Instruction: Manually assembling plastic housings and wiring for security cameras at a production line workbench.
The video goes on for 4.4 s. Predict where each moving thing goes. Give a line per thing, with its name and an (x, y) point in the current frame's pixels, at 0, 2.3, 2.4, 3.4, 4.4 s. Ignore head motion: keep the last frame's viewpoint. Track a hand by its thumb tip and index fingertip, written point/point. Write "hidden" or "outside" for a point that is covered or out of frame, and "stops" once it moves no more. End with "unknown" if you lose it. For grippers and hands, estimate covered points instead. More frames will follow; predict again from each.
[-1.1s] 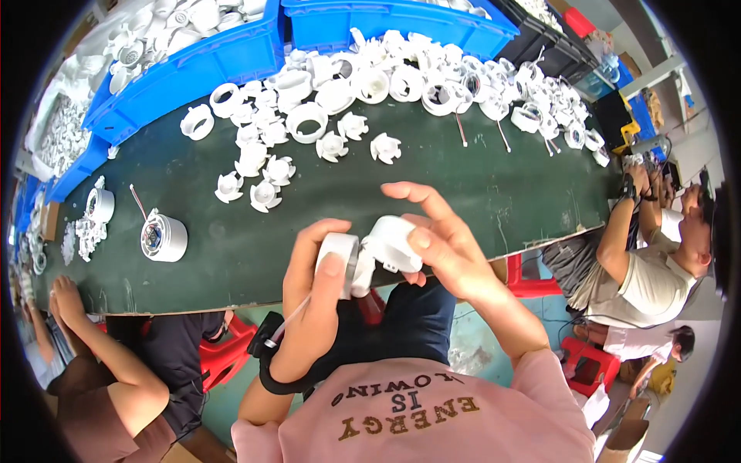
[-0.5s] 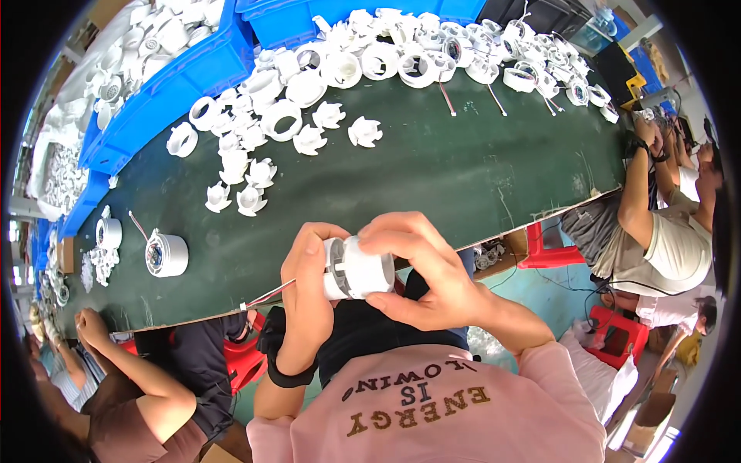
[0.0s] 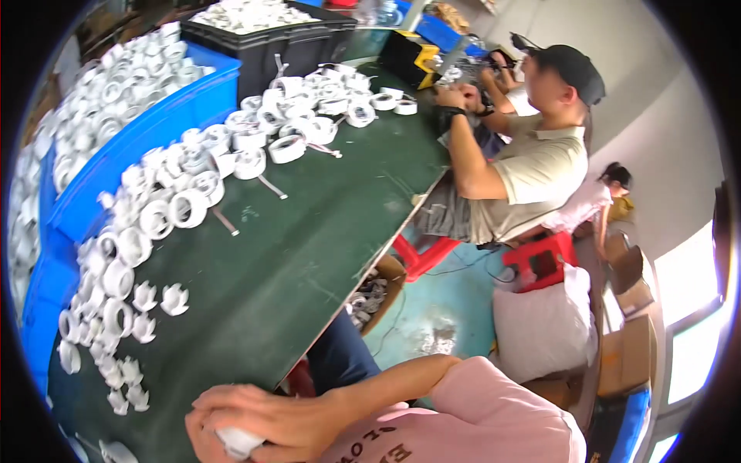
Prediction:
white wired camera module: hidden (240, 397) (239, 407) (277, 427) (255, 433)
white ring cover: (240, 441) (205, 387) (207, 397) hidden hidden
white cylindrical outer housing: hidden (161, 415) (163, 416) (237, 422) (214, 425)
left hand: (220, 424)/(216, 408) (147, 439)/(129, 398) (158, 444)/(141, 404) (212, 425)/(209, 393) (245, 438)/(189, 403)
right hand: (254, 443)/(215, 424) (251, 413)/(208, 356) (256, 427)/(209, 371) (278, 447)/(236, 382) (249, 443)/(214, 407)

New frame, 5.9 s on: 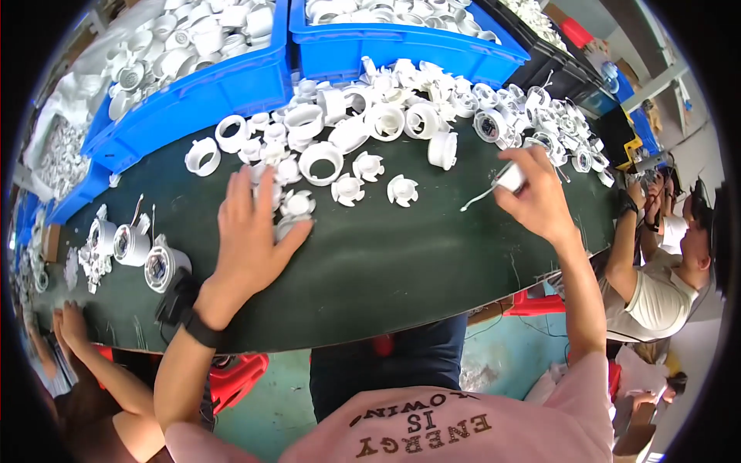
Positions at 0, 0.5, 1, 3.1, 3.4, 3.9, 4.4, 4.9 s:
white wired camera module: (511, 177) (418, 178) (426, 171) (322, 346) (333, 350) (342, 361) (315, 249) (396, 200)
white ring cover: (321, 163) (321, 163) (321, 163) (369, 346) (368, 348) (373, 357) (337, 238) (380, 182)
white pronged plastic insert: hidden (302, 180) (303, 196) (341, 341) hidden hidden hidden hidden
left hand: (297, 226)/(268, 170) (310, 221)/(316, 189) (311, 195)/(303, 187) (308, 325)/(331, 298) (311, 326)/(338, 306) (333, 356)/(343, 318) (313, 219)/(317, 211) (193, 80)/(168, 86)
right hand: (501, 190)/(500, 149) (424, 188)/(418, 158) (435, 183)/(431, 155) (362, 362)/(364, 308) (367, 360)/(356, 312) (360, 380)/(366, 321) (345, 288)/(353, 210) (373, 226)/(389, 162)

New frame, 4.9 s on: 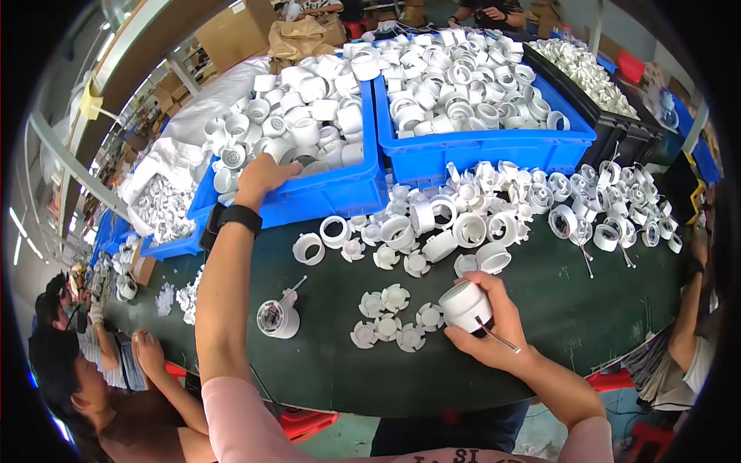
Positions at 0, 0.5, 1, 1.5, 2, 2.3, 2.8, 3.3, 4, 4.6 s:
white wired camera module: (472, 315) (478, 296) (444, 425) (431, 409) (424, 412) (419, 414) (323, 370) (257, 350) stops
white ring cover: (461, 300) (457, 281) hidden hidden hidden hidden hidden hidden hidden hidden
white cylindrical outer housing: (278, 154) (331, 207) (417, 427) (410, 399) (403, 409) (397, 413) (323, 367) (269, 351) stops
white wired camera module: (563, 221) (563, 221) (563, 221) (563, 221) (563, 221) (563, 221) (563, 221) (567, 224) (572, 229) (520, 305)
white pronged plastic insert: (430, 317) (430, 317) (430, 317) (430, 317) (430, 317) (430, 317) (430, 317) (430, 317) (462, 315) (488, 313)
left hand: (297, 171)/(272, 169) (317, 169)/(335, 171) (425, 434)/(425, 397) (444, 433)/(410, 361) (394, 417)/(396, 380) (414, 439)/(391, 389) (313, 360)/(324, 350) (245, 340)/(252, 334) (483, 344)/(484, 306) (490, 323)/(484, 304)
right hand: (453, 330)/(471, 278) (477, 311)/(471, 261) (445, 443)/(452, 394) (429, 425)/(445, 388) (420, 433)/(422, 387) (418, 439)/(419, 394) (476, 313)/(480, 276) (508, 194)/(529, 180) (571, 237)/(574, 201) (528, 305)/(523, 270)

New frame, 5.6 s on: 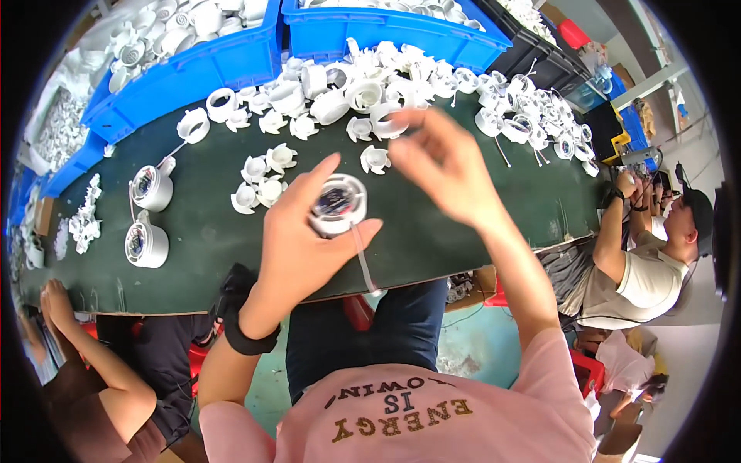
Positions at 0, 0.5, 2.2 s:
white wired camera module: (337, 204) (358, 262) (379, 321)
white pronged plastic insert: (387, 224) (384, 257) hidden
white ring cover: (388, 120) (393, 181) (395, 332)
left hand: (371, 225)/(339, 161) (340, 223)/(374, 234) (363, 314)/(373, 278)
right hand: (391, 159)/(394, 119) (405, 179)/(384, 143) (387, 350)/(377, 309)

